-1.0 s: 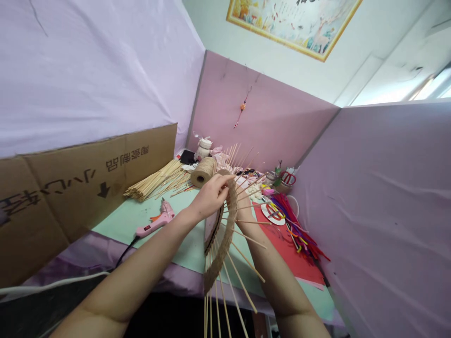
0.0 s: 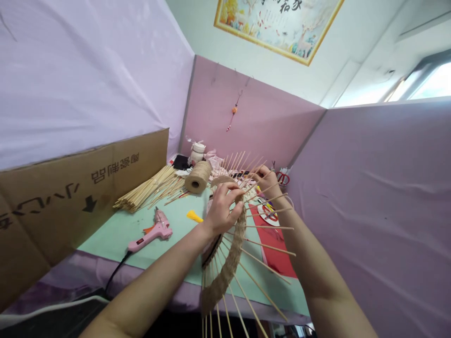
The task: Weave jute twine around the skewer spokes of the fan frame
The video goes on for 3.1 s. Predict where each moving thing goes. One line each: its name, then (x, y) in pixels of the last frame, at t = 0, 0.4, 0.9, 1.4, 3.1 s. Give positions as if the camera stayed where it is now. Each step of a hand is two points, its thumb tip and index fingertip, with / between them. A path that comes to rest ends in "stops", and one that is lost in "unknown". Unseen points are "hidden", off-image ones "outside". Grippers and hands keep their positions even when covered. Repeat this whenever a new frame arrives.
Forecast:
loose strand of jute twine: (248, 180) (250, 178) (250, 178) (253, 171) hidden
right hand: (249, 174)/(252, 177) (252, 166)/(257, 171) (250, 165)/(254, 170) (262, 159)/(260, 162) (232, 187)/(231, 185)

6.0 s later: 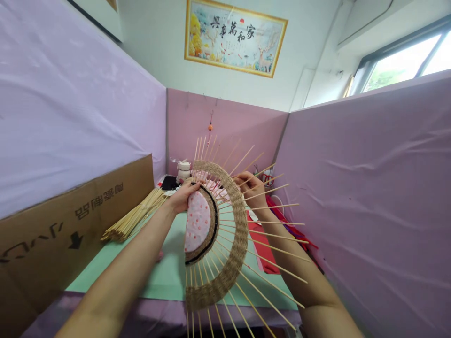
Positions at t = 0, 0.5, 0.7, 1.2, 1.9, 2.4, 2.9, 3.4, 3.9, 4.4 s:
loose strand of jute twine: hidden hidden hidden hidden (238, 173) (240, 168) (244, 170) (243, 172) (245, 168) (233, 159)
left hand: (204, 184)/(203, 183) (207, 183)/(204, 183) (207, 183)/(201, 172) (226, 183)/(230, 172) (230, 173)/(233, 171) (234, 171)/(235, 174) (242, 172)/(234, 177) (242, 173)/(233, 179) (232, 174)/(231, 175) (221, 174)/(219, 175)
right hand: (235, 178)/(234, 180) (237, 178)/(235, 180) (237, 179)/(236, 181) (238, 179)/(237, 181) (242, 173)/(243, 175) (241, 166)/(242, 168) (241, 166)/(244, 169) (239, 168)/(245, 172) (253, 163)/(250, 165) (240, 147)/(243, 149)

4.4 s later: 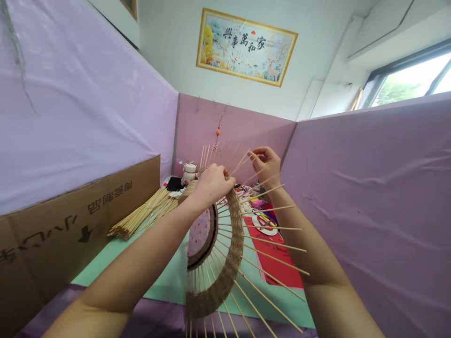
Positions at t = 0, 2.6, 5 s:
semicircular woven fan frame with skewer spokes: (218, 238) (191, 236) (176, 226)
loose strand of jute twine: (241, 164) (213, 184) (213, 210)
left hand: (228, 178)/(226, 178) (191, 179)/(190, 178) (175, 177)/(175, 175)
right hand: (249, 152)/(252, 154) (220, 159)/(214, 166) (189, 192)/(188, 177)

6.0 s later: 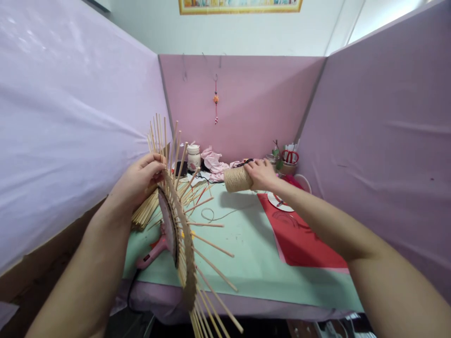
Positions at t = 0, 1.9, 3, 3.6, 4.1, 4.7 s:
semicircular woven fan frame with skewer spokes: (178, 231) (170, 236) (171, 239) (169, 241) (170, 236) (171, 236)
spool of jute twine: (241, 178) (217, 182) (231, 181) (224, 187) (214, 193) (214, 193)
loose strand of jute twine: (210, 213) (217, 214) (220, 212) (219, 214) (239, 158) (245, 197)
left hand: (167, 167)/(167, 165) (155, 172)/(155, 168) (151, 171)/(153, 168) (150, 172)/(151, 169) (153, 170)/(153, 168) (156, 171)/(155, 168)
right hand: (251, 184)/(244, 167) (238, 190)/(242, 187) (251, 172)/(240, 181) (247, 176)/(248, 187) (249, 116)/(243, 128) unknown

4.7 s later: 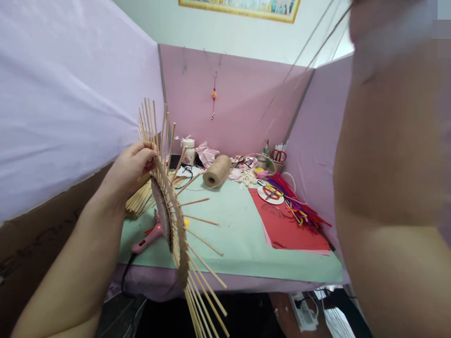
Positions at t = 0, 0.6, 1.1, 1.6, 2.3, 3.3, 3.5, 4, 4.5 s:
semicircular woven fan frame with skewer spokes: (171, 218) (172, 216) (171, 219) (171, 218) (171, 220) (166, 215) (165, 214) (167, 215) (164, 212)
loose strand of jute twine: (239, 184) (241, 214) (233, 206) (223, 196) (237, 218) (208, 204) (216, 206) stops
black cord: (187, 174) (187, 174) (187, 174) (187, 174) (187, 174) (187, 174) (187, 174) (196, 182) (198, 181)

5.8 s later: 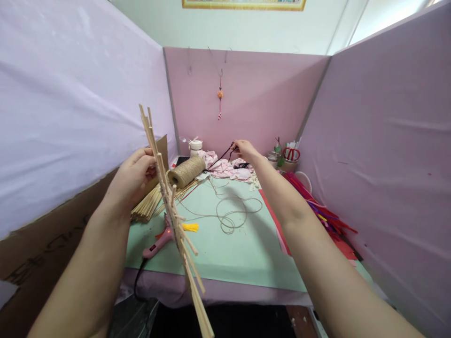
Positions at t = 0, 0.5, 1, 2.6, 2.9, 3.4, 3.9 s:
semicircular woven fan frame with skewer spokes: (174, 220) (173, 217) (171, 215) (181, 227) stops
spool of jute twine: (187, 172) (187, 172) (183, 171) (310, 90) (241, 175) (238, 178) (238, 178)
black cord: (221, 158) (217, 165) (213, 173) stops
left hand: (161, 161)/(161, 159) (159, 162)/(159, 158) (159, 162)/(159, 159) (167, 160)/(167, 156) stops

